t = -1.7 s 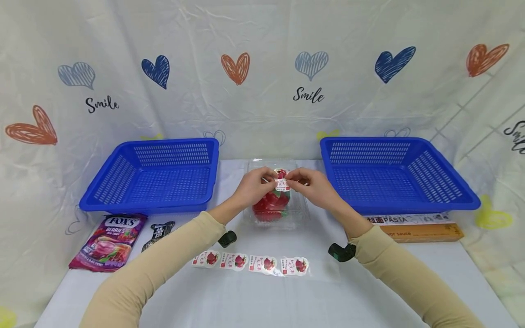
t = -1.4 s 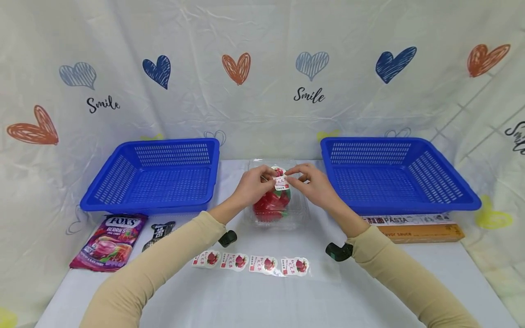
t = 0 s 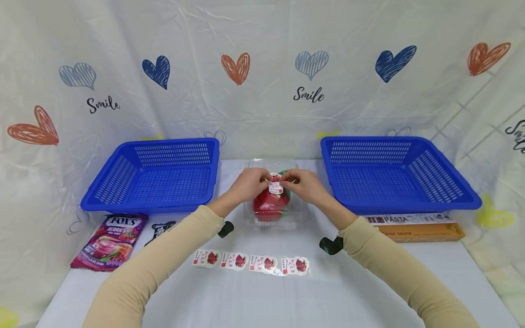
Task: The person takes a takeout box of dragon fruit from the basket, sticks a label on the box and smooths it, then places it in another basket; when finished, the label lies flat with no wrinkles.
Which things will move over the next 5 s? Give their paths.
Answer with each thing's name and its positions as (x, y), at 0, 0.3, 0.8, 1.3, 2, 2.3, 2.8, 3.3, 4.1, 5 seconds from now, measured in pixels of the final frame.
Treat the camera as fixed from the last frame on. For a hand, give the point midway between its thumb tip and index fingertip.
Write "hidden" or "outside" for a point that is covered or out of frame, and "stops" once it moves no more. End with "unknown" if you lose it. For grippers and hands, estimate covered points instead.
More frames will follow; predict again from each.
right hand: (288, 183) (288, 184) (286, 186) (290, 179) (286, 176) (285, 175) (288, 184) (289, 194) (289, 190) (289, 188)

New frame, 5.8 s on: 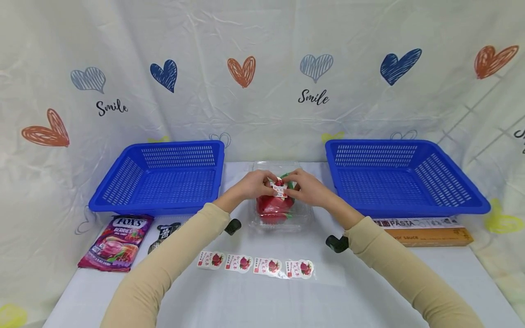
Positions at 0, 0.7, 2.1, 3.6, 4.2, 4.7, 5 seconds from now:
left hand: (284, 188) (285, 187) (284, 188) (282, 189) (283, 189) (273, 189) (269, 188)
right hand: (290, 188) (290, 187) (291, 191) (293, 191) (293, 191) (304, 189) (306, 192)

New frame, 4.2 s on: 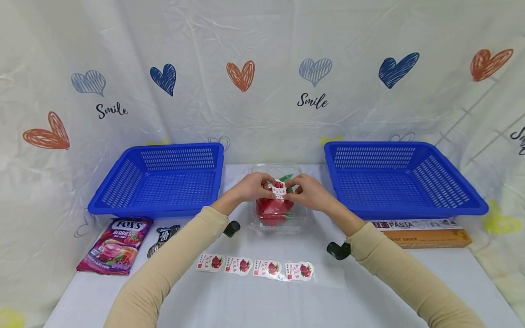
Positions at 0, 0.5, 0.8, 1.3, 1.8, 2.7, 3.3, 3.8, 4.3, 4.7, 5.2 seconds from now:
white dragon fruit label sticker: (279, 190) (278, 190) (278, 190) (278, 190) (276, 189) (281, 189) (285, 185) (290, 174) (314, 157) (345, 133) (370, 128)
clear plastic takeout box with dragon fruit: (277, 200) (277, 200) (277, 200) (277, 200) (277, 198) (282, 197) (284, 192) (292, 182) (312, 166) (341, 145) (366, 141)
left hand: (283, 191) (273, 191) (269, 190) (266, 189) (264, 190) (268, 188) (271, 184) (275, 176) (282, 172) (312, 183) (352, 191)
right hand: (292, 193) (303, 191) (306, 194) (304, 193) (304, 190) (309, 192) (310, 187) (318, 173) (343, 156) (379, 136) (407, 130)

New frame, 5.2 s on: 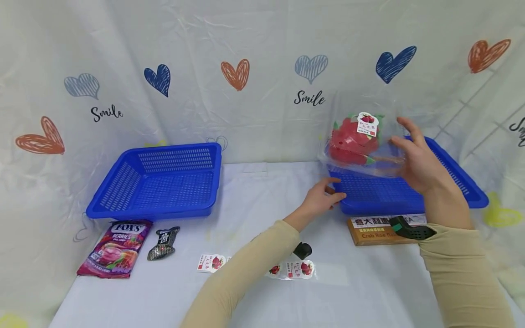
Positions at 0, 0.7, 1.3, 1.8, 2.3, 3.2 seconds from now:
white dragon fruit label sticker: (367, 124) (399, 151) (392, 161) (387, 164) (385, 168) (385, 170)
clear plastic takeout box with dragon fruit: (363, 138) (395, 162) (390, 170) (387, 172) (382, 175) (381, 177)
right hand: (405, 126) (435, 149) (424, 158) (418, 159) (413, 167) (411, 170)

